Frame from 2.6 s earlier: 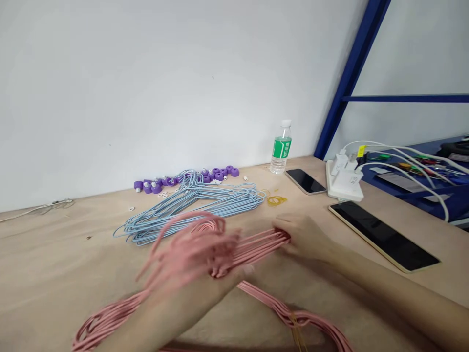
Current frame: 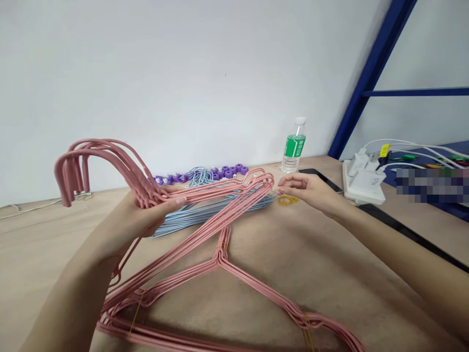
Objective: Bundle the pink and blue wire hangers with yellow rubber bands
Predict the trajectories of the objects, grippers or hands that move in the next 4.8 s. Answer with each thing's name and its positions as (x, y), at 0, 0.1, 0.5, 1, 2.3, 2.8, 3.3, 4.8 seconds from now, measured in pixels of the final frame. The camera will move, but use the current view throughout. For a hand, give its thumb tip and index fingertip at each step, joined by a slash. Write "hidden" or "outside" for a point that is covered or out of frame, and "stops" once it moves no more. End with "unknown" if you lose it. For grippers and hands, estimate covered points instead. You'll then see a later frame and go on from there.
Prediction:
bunch of pink wire hangers: (176, 230) (178, 230) (184, 231) (192, 232) (196, 233) (188, 231) (197, 236) (226, 269)
yellow rubber band: (282, 191) (284, 188) (286, 183) (286, 192) (296, 193) hidden hidden (293, 224)
right hand: (273, 191)/(278, 188) (276, 185)/(280, 183) (283, 182)/(282, 175) (270, 193)/(273, 169) (281, 188)/(280, 170) (288, 165)/(262, 168) (269, 132)/(257, 132) (268, 210)/(257, 191)

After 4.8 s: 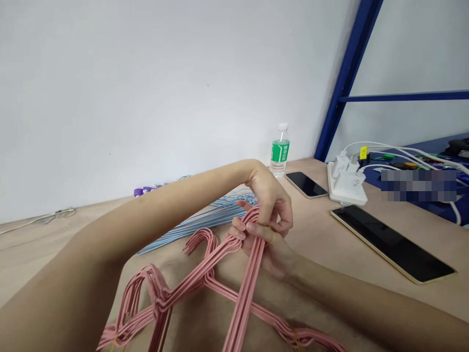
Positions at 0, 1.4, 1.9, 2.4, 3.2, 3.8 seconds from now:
bunch of pink wire hangers: (202, 293) (215, 294) (216, 298) (212, 301) (204, 307) (179, 282)
left hand: (254, 234)/(280, 220) (203, 212)/(197, 226) (252, 211)/(238, 198) (269, 236)/(262, 234) (261, 242)/(249, 241) (220, 189)/(214, 191)
right hand: (245, 226)/(239, 203) (254, 219)/(259, 210) (249, 216)/(251, 211) (250, 208)/(249, 197) (272, 206)/(267, 215) (255, 215)/(238, 207)

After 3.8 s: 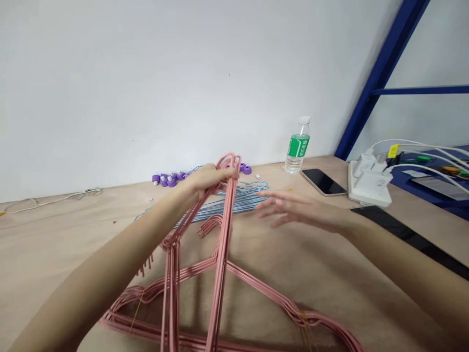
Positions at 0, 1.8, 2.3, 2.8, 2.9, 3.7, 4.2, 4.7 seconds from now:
bunch of pink wire hangers: (198, 254) (165, 242) (170, 232) (175, 222) (186, 226) (222, 284) stops
yellow rubber band: hidden (287, 198) (280, 197) (293, 178) (300, 172) (293, 225) (289, 229) (264, 223)
left hand: (238, 176)/(233, 177) (175, 229)/(175, 219) unknown
right hand: (273, 201)/(255, 194) (291, 196)/(296, 198) (276, 199)/(269, 191) (278, 149)/(266, 144) (281, 137)/(269, 137) (268, 211)/(275, 211) (263, 215)/(269, 220) (266, 211)/(268, 208)

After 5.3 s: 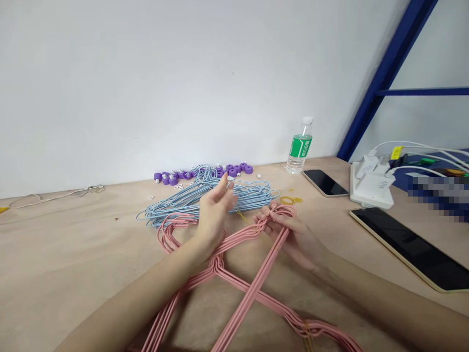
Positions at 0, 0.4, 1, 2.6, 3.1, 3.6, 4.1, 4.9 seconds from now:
bunch of pink wire hangers: (216, 279) (223, 287) (222, 282) (223, 282) (218, 302) (214, 273) (216, 273) (222, 280)
yellow rubber band: (242, 217) (268, 250) (262, 243) (265, 244) (284, 248) (295, 256) (298, 269) (306, 284)
left hand: (235, 190)/(230, 174) (290, 254)/(290, 243) (302, 232)/(276, 240) (260, 253)/(254, 233) (190, 298)/(176, 307) (211, 241)/(196, 251) (227, 248)/(218, 247) (223, 253)/(219, 248)
right hand: (271, 212)/(274, 210) (270, 221)/(268, 224) (295, 206)/(293, 223) (266, 233)/(258, 215) (280, 232)/(270, 215) (301, 245)/(280, 235) (288, 199)/(286, 203) (282, 186)/(278, 190)

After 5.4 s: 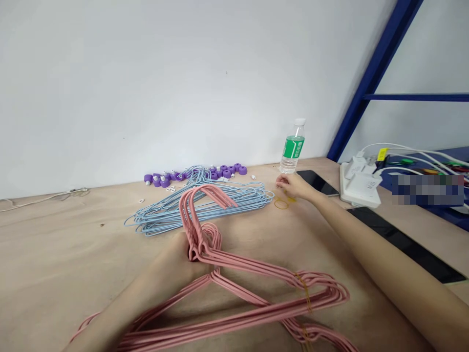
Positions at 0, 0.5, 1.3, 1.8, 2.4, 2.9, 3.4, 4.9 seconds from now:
bunch of pink wire hangers: (218, 288) (215, 295) (219, 311) (219, 311) (222, 315) (222, 316) (219, 302) (223, 322)
yellow rubber band: (305, 290) (306, 295) (320, 329) (317, 325) (328, 344) (328, 345) (313, 318) outside
yellow rubber band: (283, 192) (274, 190) (221, 241) (227, 229) (222, 245) (220, 247) (224, 242) (256, 228)
left hand: (218, 262)/(214, 254) (220, 262)/(212, 258) (228, 279)/(222, 255) (229, 285)/(212, 269) (231, 290)/(239, 247) (232, 289)/(225, 268) (229, 274)/(218, 259) (251, 282)/(221, 293)
right hand: (271, 186)/(273, 187) (268, 188)/(273, 191) (214, 260)/(229, 249) (235, 209)/(248, 214) (215, 247)/(209, 235) (223, 244)/(219, 230) (237, 250)/(233, 260) (245, 220)/(246, 171)

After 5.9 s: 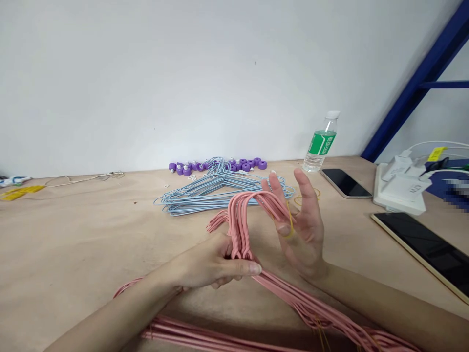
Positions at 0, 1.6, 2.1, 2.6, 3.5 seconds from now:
bunch of pink wire hangers: (245, 291) (245, 294) (255, 306) (265, 320) (279, 329)
yellow rubber band: (289, 227) (291, 228) (255, 206) (265, 264) (270, 288)
right hand: (275, 218)/(293, 166) (274, 226)/(291, 178) (248, 231)/(220, 191) (276, 283)/(242, 261) (296, 276)/(271, 278)

